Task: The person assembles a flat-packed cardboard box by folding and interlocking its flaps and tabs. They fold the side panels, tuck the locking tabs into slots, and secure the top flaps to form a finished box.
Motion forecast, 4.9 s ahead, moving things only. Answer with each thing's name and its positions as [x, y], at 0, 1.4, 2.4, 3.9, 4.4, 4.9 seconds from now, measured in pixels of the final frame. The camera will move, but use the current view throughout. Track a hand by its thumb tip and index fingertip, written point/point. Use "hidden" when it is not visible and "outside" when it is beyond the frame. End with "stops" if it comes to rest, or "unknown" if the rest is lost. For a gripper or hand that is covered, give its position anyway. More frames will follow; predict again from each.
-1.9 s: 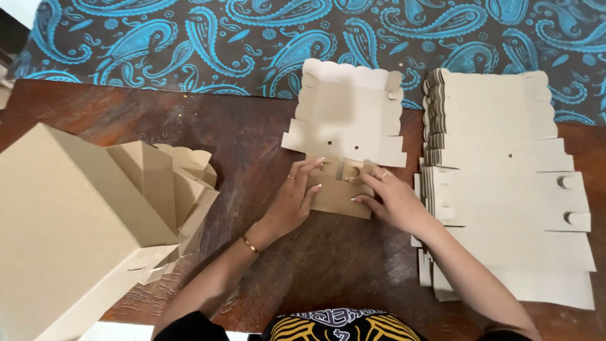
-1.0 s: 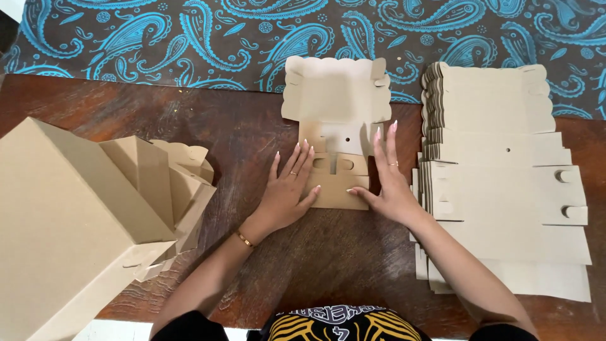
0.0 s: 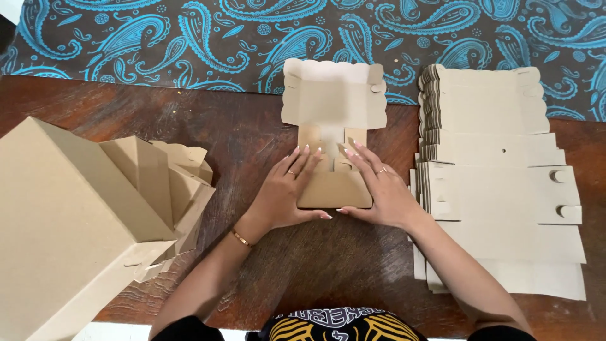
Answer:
brown die-cut cardboard box: [334, 138] [336, 154] [339, 162] [331, 159] [330, 173] [338, 200]
left hand: [327, 218]/[322, 155] [320, 188]/[311, 160] [316, 197]/[314, 151] [313, 188]/[321, 172] [314, 197]/[322, 185] [321, 183]/[304, 165]
right hand: [343, 216]/[346, 153] [354, 188]/[355, 181] [359, 170]/[363, 148] [360, 189]/[341, 168] [378, 187]/[346, 177] [348, 190]/[357, 161]

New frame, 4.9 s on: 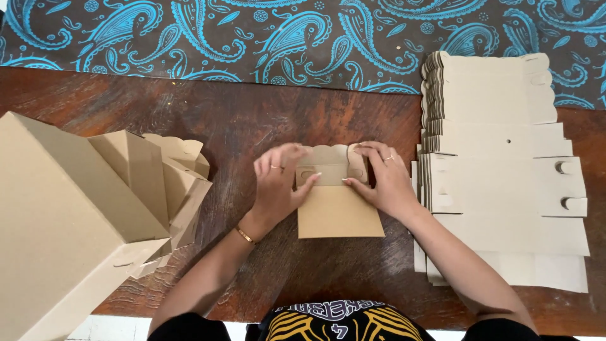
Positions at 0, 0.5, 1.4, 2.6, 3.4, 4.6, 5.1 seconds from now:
brown die-cut cardboard box: [337, 192] [336, 191] [338, 196] [338, 204] stops
left hand: [320, 175]/[302, 157] [283, 158]/[286, 137] [316, 174]/[306, 161] [314, 187]/[315, 182] [318, 184]/[312, 183] [317, 185]/[311, 177] [317, 186]/[312, 172]
right hand: [348, 182]/[356, 153] [353, 174]/[356, 153] [355, 173]/[358, 162] [349, 181]/[348, 176] [350, 181]/[361, 181] [349, 180]/[356, 179] [347, 185]/[357, 175]

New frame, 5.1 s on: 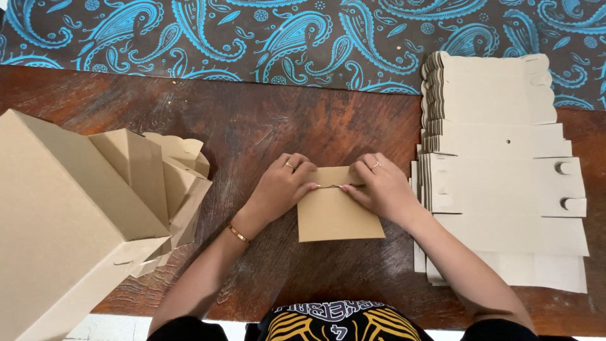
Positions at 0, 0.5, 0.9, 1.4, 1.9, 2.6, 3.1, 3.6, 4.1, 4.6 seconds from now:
brown die-cut cardboard box: [339, 204] [337, 220] [335, 220] [387, 160] [328, 188] [320, 161] [338, 133] [335, 123] [340, 134] [329, 121]
left hand: [318, 185]/[312, 171] [320, 197]/[315, 177] [331, 199]/[325, 171] [351, 70]/[360, 54] [326, 50]/[336, 61] [248, 30]/[261, 28] [371, 82]/[361, 58] [334, 59]/[338, 43] [361, 71]/[367, 39] [363, 73]/[370, 43]
right hand: [347, 185]/[357, 174] [347, 185]/[361, 178] [343, 195]/[352, 167] [435, 58]/[452, 45] [350, 128]/[372, 87] [342, 115]/[354, 97] [362, 92]/[382, 81] [377, 74]/[399, 78] [393, 51]/[397, 71] [379, 53]/[396, 66]

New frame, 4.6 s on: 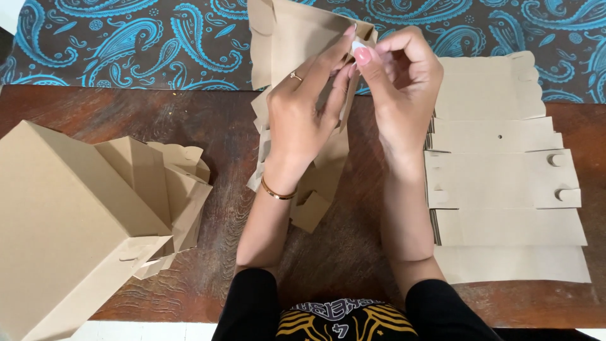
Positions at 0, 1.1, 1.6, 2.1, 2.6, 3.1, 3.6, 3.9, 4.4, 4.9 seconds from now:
brown die-cut cardboard box: [317, 114] [334, 82] [346, 89] [347, 99] [335, 109] [335, 119] [333, 119] [340, 115] stops
left hand: [347, 67]/[351, 38] [380, 90]/[390, 61] [301, 43]/[272, 17] [280, 40]/[293, 40] [308, 44]/[304, 62] [321, 49]/[310, 77] [326, 56]/[318, 71] [327, 60]/[332, 64] [328, 59]/[329, 72] [325, 53]/[310, 46]
right hand: [360, 47]/[377, 59] [407, 27]/[402, 12] [447, 17]/[427, 19] [445, 14]/[449, 14] [345, 49]/[347, 41] [340, 57]/[338, 41] [341, 58]/[339, 43] [346, 56]/[350, 42] [340, 59]/[346, 47] [350, 57]/[341, 42]

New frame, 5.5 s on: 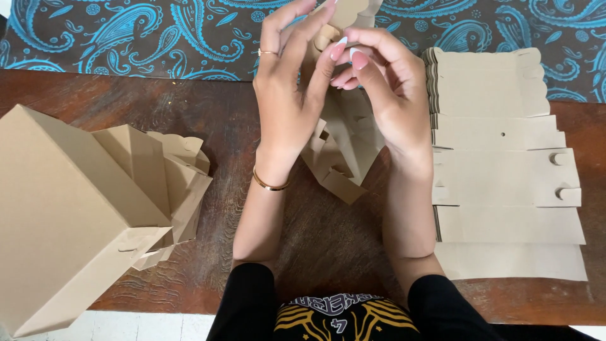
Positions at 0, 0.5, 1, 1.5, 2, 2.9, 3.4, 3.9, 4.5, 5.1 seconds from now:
brown die-cut cardboard box: [348, 104] [348, 105] [327, 81] [318, 72] [349, 77] [352, 87] [331, 69] [327, 67] [335, 82] [332, 83]
left hand: [334, 45]/[329, 10] [352, 55]/[337, 8] [270, 21]/[246, 5] [190, 19]/outside [260, 31]/[255, 6] [340, 68]/[310, 13] [310, 52]/[305, 57] [295, 55]/[301, 59] [340, 80]/[346, 25] [333, 83]/[339, 35]
right hand: [355, 54]/[344, 36] [367, 54]/[352, 34] [448, 29]/[450, 13] [388, 128]/[393, 32] [388, 79]/[416, 39] [354, 102]/[384, 49] [367, 87]/[382, 49] [389, 55]/[408, 68] [370, 48]/[385, 69] [365, 53]/[381, 74]

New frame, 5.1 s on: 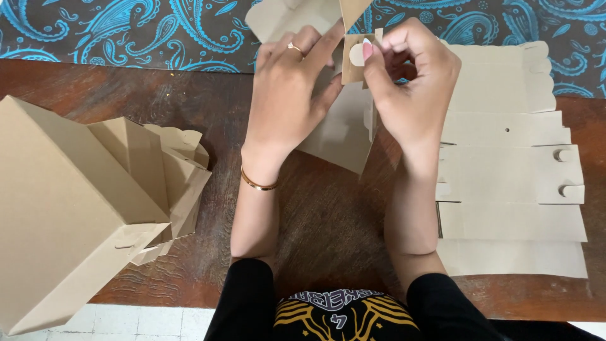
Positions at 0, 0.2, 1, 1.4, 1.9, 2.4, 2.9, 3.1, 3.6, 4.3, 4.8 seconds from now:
brown die-cut cardboard box: [336, 76] [334, 75] [324, 67] [311, 59] [304, 55] [302, 56] [301, 58] [301, 59] [301, 59] [315, 69] [311, 74]
left hand: [336, 76]/[343, 25] [331, 79]/[342, 27] [343, 79]/[344, 20] [337, 70]/[331, 12] [339, 67]/[335, 10] [335, 71]/[341, 17] [328, 66]/[339, 14] [329, 68]/[341, 17] [338, 64]/[338, 16] [356, 58]/[368, 21] [353, 56]/[374, 21]
right hand: [371, 45]/[387, 66] [368, 47]/[386, 68] [365, 42]/[378, 67] [356, 37]/[367, 67] [358, 35]/[372, 63] [357, 42]/[369, 66] [357, 39]/[369, 67] [355, 39]/[370, 68] [361, 37]/[375, 67] [395, 30]/[401, 63] [394, 30]/[401, 63]

